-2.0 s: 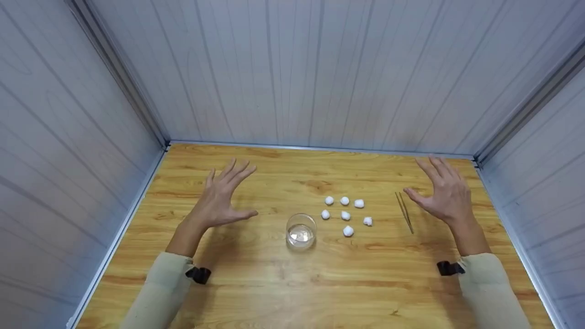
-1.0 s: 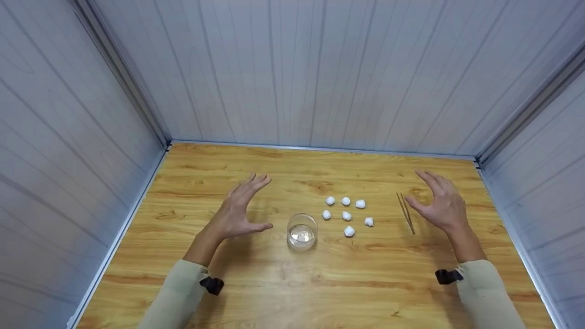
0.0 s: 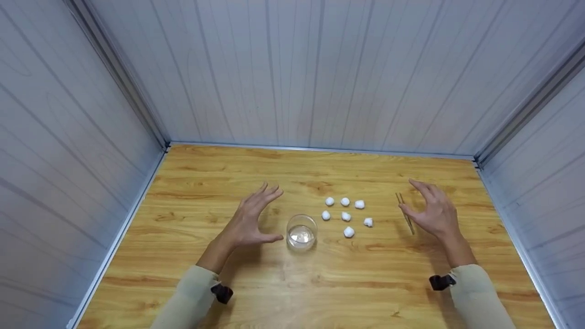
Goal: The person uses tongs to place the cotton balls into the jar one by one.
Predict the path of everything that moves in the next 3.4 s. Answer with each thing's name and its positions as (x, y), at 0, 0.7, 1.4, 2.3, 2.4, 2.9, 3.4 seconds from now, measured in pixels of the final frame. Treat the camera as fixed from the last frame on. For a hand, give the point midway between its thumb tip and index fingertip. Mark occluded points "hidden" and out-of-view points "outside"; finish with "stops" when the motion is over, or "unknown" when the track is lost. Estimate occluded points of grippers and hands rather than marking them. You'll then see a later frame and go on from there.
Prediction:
left hand: (279, 213) (288, 222) (293, 231) stops
right hand: (403, 192) (401, 198) (399, 206) stops

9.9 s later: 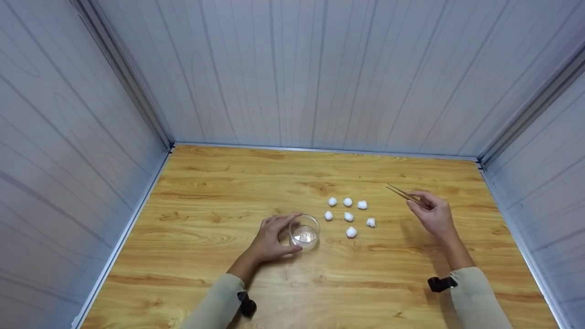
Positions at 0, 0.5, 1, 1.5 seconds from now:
metal tweezers: (406, 196) (400, 197) (398, 203) (398, 214)
right hand: (404, 197) (398, 198) (395, 204) (393, 213)

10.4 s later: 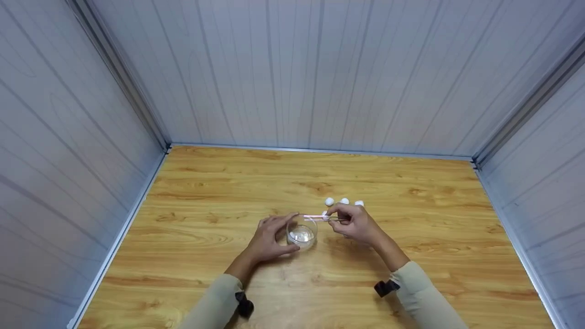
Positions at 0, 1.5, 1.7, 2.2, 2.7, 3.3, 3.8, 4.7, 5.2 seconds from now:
metal tweezers: (324, 218) (347, 214) (351, 213) (361, 212) (366, 213) (367, 222) (368, 228) stops
right hand: (326, 218) (347, 214) (351, 214) (360, 214) (365, 215) (366, 223) (367, 229) stops

